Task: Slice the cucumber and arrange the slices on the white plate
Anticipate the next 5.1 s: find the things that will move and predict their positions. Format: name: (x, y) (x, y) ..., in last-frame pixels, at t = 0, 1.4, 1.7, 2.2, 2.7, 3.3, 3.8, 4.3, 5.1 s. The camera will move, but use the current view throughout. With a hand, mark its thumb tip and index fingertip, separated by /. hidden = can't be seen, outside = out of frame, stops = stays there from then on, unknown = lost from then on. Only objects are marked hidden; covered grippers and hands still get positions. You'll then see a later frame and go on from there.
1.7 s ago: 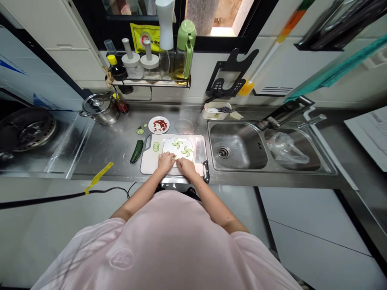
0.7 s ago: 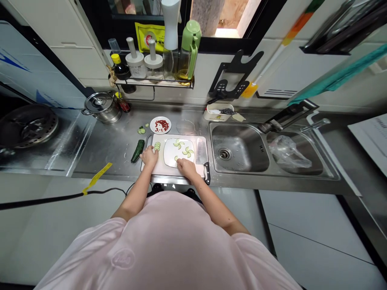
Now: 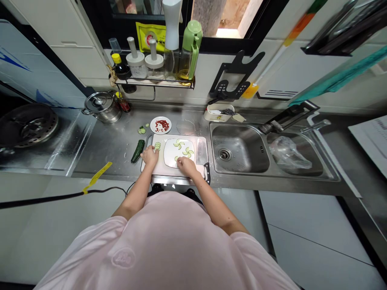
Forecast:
thin cucumber slice: (157, 148) (169, 138) (172, 138) stops
left hand: (157, 150)/(155, 149) (169, 139)/(164, 138) (173, 139)/(167, 138) (170, 136)/(168, 136) (171, 136)/(181, 146) (171, 136)/(174, 140) (175, 140)/(169, 136) stops
right hand: (180, 162)/(178, 162) (181, 139)/(179, 137) (176, 134)/(174, 134) (175, 134)/(175, 137) (176, 132)/(176, 135) (178, 134)/(179, 138) (178, 135)/(179, 139) stops

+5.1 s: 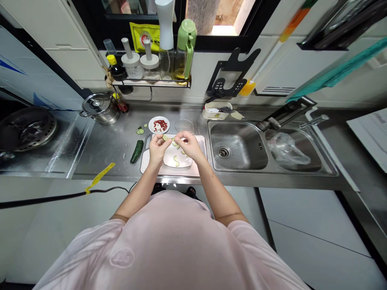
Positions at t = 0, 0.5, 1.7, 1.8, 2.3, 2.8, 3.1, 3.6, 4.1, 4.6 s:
thin cucumber slice: (169, 139) (170, 140) (176, 159) stops
left hand: (172, 140)/(165, 138) (172, 141)/(166, 137) (173, 161)/(173, 160) (173, 161)/(173, 161) (173, 161)/(173, 160) (173, 162)/(175, 161) stops
right hand: (175, 138)/(176, 141) (176, 139)/(178, 143) (179, 158)/(181, 159) (179, 159)/(181, 159) (180, 159)/(181, 159) (179, 159)/(181, 157) (180, 158)/(181, 157) stops

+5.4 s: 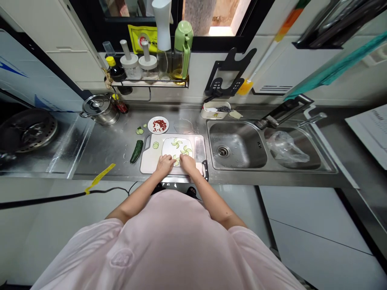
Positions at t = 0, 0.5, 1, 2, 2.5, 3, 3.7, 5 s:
thin cucumber slice: (155, 146) (155, 146) (155, 146) (155, 146) (156, 145) (165, 141) (169, 143) (169, 140)
left hand: (174, 162)/(176, 162) (173, 161)/(176, 162) (161, 153)/(162, 149) (155, 148)/(153, 146) (155, 146)/(154, 144) (164, 142)/(160, 139) (171, 145)/(169, 139) (170, 143)/(167, 139)
right hand: (182, 159)/(181, 159) (184, 156)/(183, 155) (200, 152)/(198, 150) (198, 155)/(196, 153) (198, 155)/(196, 153) (189, 146)/(187, 144) (173, 143)/(171, 144) (174, 143)/(172, 144)

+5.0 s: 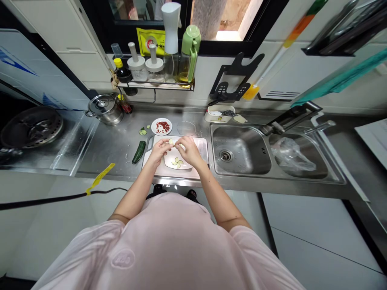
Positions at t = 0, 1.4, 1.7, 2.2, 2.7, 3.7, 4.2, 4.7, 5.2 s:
thin cucumber slice: (172, 143) (172, 143) (172, 143) (171, 148) stops
right hand: (177, 145)/(175, 146) (176, 146)/(175, 148) (175, 147)/(175, 148) (174, 150)/(173, 152) (173, 152)/(172, 153) stops

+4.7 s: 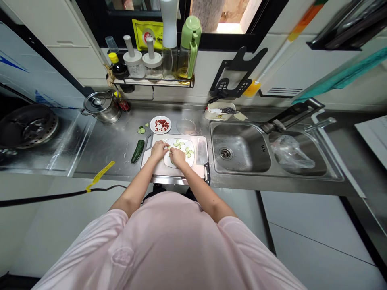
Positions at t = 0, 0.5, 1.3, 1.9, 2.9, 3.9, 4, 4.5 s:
thin cucumber slice: hidden hidden hidden hidden (157, 145) (165, 143) (167, 143) (179, 149)
left hand: (168, 149)/(169, 146) (168, 149)/(169, 146) (168, 149)/(169, 146) (164, 148)/(165, 144) (157, 146)/(155, 144) (162, 144)/(161, 140) (165, 145)/(164, 141) (180, 155)/(180, 148)
right hand: (171, 153)/(171, 151) (172, 153)/(171, 151) (171, 153)/(169, 151) (186, 151)/(183, 149) (198, 159)/(196, 157) (196, 156)/(194, 154) (196, 155)/(194, 154) (183, 152)/(181, 150)

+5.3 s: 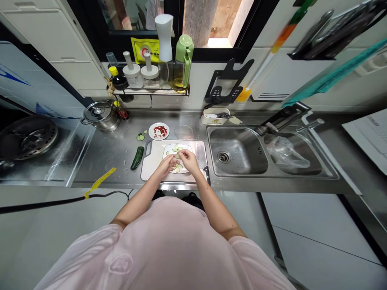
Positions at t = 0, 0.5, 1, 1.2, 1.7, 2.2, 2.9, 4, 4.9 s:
thin cucumber slice: (177, 155) (176, 155) (173, 153) (173, 153) (171, 152) (170, 152) (170, 151) (169, 150) (168, 155)
left hand: (175, 154)/(176, 156) (172, 151)/(179, 161) (171, 152)/(173, 155) (172, 154)/(172, 154) (174, 156)/(169, 152) (174, 156)/(169, 151) (173, 153)/(167, 149) (170, 152)/(166, 150) (165, 157)/(164, 155)
right hand: (180, 153)/(178, 154) (178, 152)/(177, 153) (176, 154)/(174, 154) (176, 154)/(174, 155) (175, 154)/(174, 155) (175, 154)/(174, 155) (174, 152)/(174, 152) (174, 150)/(172, 150) (172, 153)/(170, 154)

